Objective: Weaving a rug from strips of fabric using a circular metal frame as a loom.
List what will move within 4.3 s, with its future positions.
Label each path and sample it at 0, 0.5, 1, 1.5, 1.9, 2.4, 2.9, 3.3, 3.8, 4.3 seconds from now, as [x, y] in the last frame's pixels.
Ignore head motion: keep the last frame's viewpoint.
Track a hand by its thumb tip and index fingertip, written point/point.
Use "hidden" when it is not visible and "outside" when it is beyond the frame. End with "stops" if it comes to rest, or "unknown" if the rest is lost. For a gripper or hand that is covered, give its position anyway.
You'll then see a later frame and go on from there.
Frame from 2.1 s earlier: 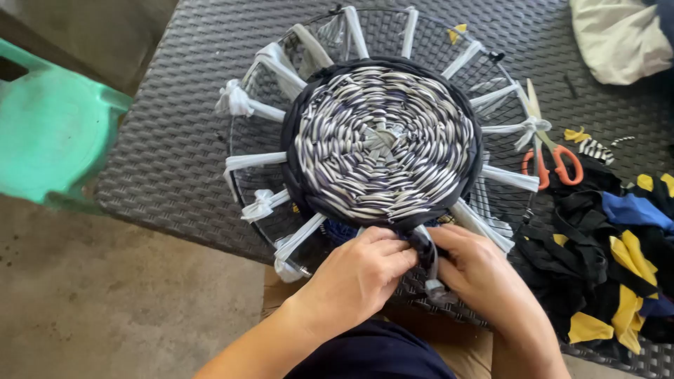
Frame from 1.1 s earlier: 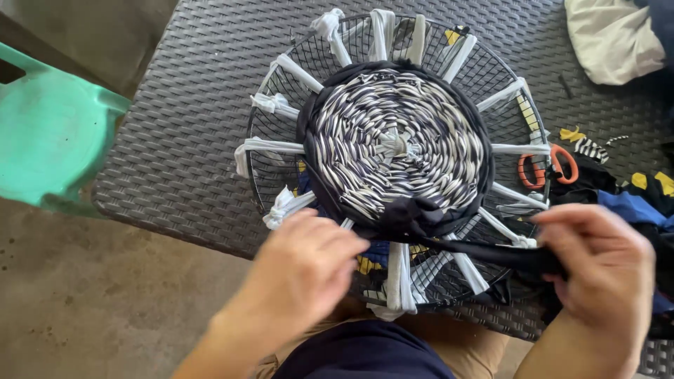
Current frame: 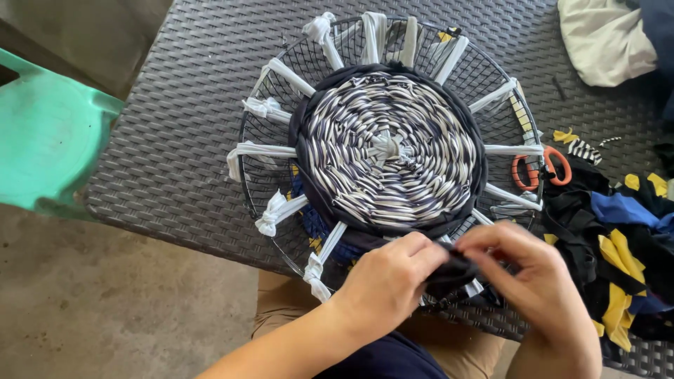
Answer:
circular wire loom with woven rug: [386, 152] [392, 152] [384, 151] [387, 150] [378, 142] [380, 144] [377, 144] [375, 142] [381, 144] [393, 147]
black fabric strip: [451, 268] [406, 275] [428, 256] [502, 232] [466, 247] [409, 252] [486, 246] [486, 256] [458, 259] [418, 249]
left hand: [424, 286]/[449, 255] [389, 267]/[390, 264] [387, 288]/[392, 274] [387, 324]/[361, 304] [420, 274]/[412, 230] [405, 277]/[403, 276] [396, 323]/[393, 307] [312, 289]/[317, 292] [415, 292]/[433, 270] [403, 275]/[402, 276]
right hand: [475, 257]/[466, 246] [421, 288]/[411, 251] [449, 254]/[445, 236] [535, 217]/[524, 207] [503, 231]/[492, 223] [423, 284]/[422, 256] [495, 237]/[494, 221] [503, 241]/[509, 243] [471, 242]/[479, 244] [432, 277]/[433, 258]

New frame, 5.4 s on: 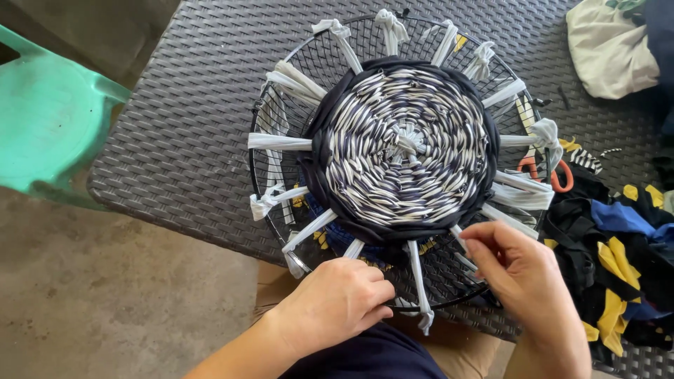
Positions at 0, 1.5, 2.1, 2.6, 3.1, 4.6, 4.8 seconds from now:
black fabric strip: [463, 240] [466, 266] [437, 267] [504, 246] [533, 257] [442, 249] [462, 247]
left hand: [388, 318]/[376, 307] [439, 287]/[473, 250] [408, 276]/[406, 281] [386, 326]/[373, 312] [365, 317]/[343, 289] [401, 285]/[425, 256] [412, 307]/[426, 291]
right hand: [469, 242]/[465, 234] [463, 282]/[454, 271] [435, 281]/[430, 249] [569, 232]/[568, 230] [665, 236]/[636, 244] [439, 267]/[443, 242] [452, 254]/[458, 237]

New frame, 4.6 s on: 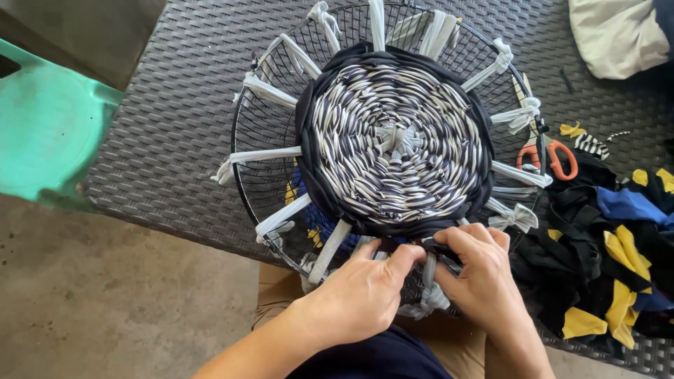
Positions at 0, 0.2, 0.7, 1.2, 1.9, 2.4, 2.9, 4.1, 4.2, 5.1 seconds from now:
black fabric strip: [437, 248] [458, 246] [492, 235] [448, 242] [391, 241] [418, 242] [437, 249] [418, 240] [418, 236] [422, 240]
orange-handled scissors: [541, 141] [541, 141] [541, 141] [541, 141] [541, 141] [541, 141] [541, 141] [545, 139] [541, 139] [542, 212]
left hand: [396, 287]/[420, 256] [406, 309]/[420, 293] [391, 288]/[379, 285] [355, 222]/[350, 219] [373, 258]/[368, 265] [369, 265]/[380, 247] [423, 262]/[426, 237] [410, 224]/[402, 217] [407, 225]/[403, 221] [416, 234]/[409, 227]
right hand: [436, 266]/[438, 241] [448, 253]/[454, 235] [504, 229]/[492, 223] [463, 253]/[459, 238] [411, 278]/[408, 254] [428, 255]/[432, 244] [442, 255]/[445, 244] [550, 180]/[553, 168] [549, 180]/[552, 168] [487, 261]/[484, 255]

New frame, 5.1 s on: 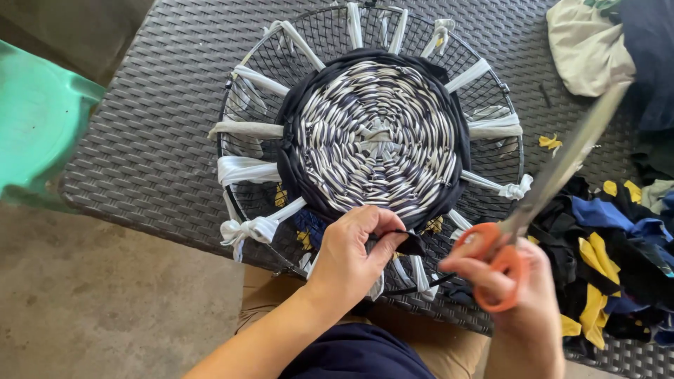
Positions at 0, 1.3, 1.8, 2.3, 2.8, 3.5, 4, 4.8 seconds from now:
black fabric strip: [409, 243] [420, 249] [419, 249] [425, 244] [414, 233] [416, 239] [421, 222] [411, 201]
orange-handled scissors: [521, 218] [469, 221] [473, 223] [489, 221] [471, 277] [445, 288] [448, 275] [431, 268]
left hand: [404, 238]/[396, 230] [414, 261]/[411, 248] [414, 253]/[409, 246] [419, 250]/[413, 243] [412, 236]/[405, 231] [414, 237]/[408, 239] [417, 217]/[415, 217] [408, 197]/[403, 196]
right hand: [470, 265]/[467, 259] [433, 254]/[441, 243] [427, 266]/[440, 247] [435, 254]/[448, 238] [471, 318]/[475, 300] [452, 334]/[453, 310] [451, 312]/[450, 305] [431, 282]/[433, 288]

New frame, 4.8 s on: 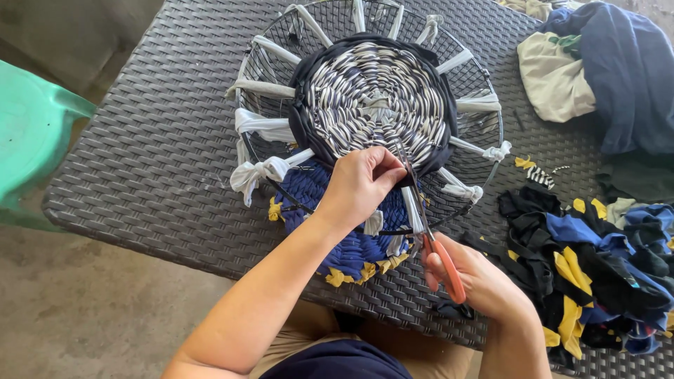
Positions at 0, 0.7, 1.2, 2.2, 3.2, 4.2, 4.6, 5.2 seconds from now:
black fabric strip: [406, 176] [408, 175] [400, 188] [394, 193] hidden hidden hidden hidden
orange-handled scissors: [428, 232] [429, 233] [506, 199] [475, 197] stops
wide black fabric strip: hidden hidden hidden [559, 196] [461, 194] [377, 208] [310, 216] [285, 200]
left hand: [404, 173]/[399, 173] [404, 171]/[400, 170] [394, 181]/[396, 175] [407, 233]/[406, 227] [357, 160]/[378, 140] [276, 145]/[291, 146] [205, 147]/[225, 153] [217, 144]/[234, 152]
right hand: [426, 255]/[427, 265] [426, 253]/[426, 263] [496, 210]/[482, 220] [579, 186]/[579, 176] [566, 241]/[585, 228] [550, 237]/[553, 237] [389, 279]/[412, 231] [478, 237]/[492, 227]

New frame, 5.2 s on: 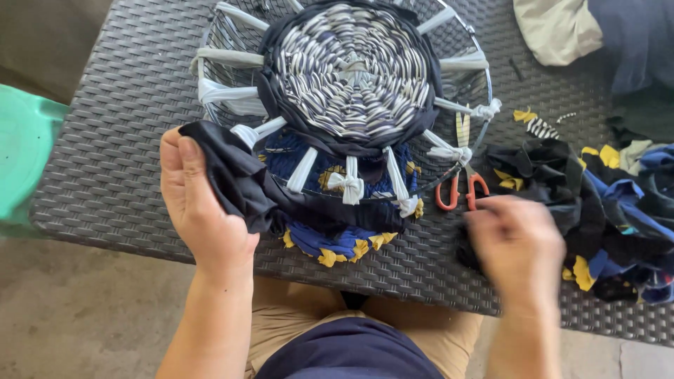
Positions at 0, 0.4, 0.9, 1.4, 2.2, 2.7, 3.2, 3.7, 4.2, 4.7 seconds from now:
orange-handled scissors: [462, 166] [462, 166] [462, 166] [467, 180] [561, 179] [418, 258] [408, 262] [412, 264] [425, 262] [533, 180]
wide black fabric strip: [263, 195] [334, 199] [415, 237] [377, 239] [376, 242] [378, 240] [380, 247] [379, 248] [382, 246] [387, 245]
left hand: [183, 144]/[203, 151] [160, 154]/[186, 162] [402, 264]/[387, 210] [366, 224]/[386, 226] [366, 226]/[375, 221] [382, 233]/[366, 184] [383, 237]/[349, 164] [384, 237]/[347, 163] [381, 233]/[347, 161] [379, 234]/[380, 229]
right hand: [475, 212]/[488, 201] [535, 225]/[530, 220] [428, 261]/[438, 252] [459, 195]/[486, 195] [523, 198]/[523, 193] [443, 315]/[420, 269] [434, 317]/[424, 289] [439, 318]/[439, 297] [439, 319]/[439, 296] [533, 202]/[560, 192]

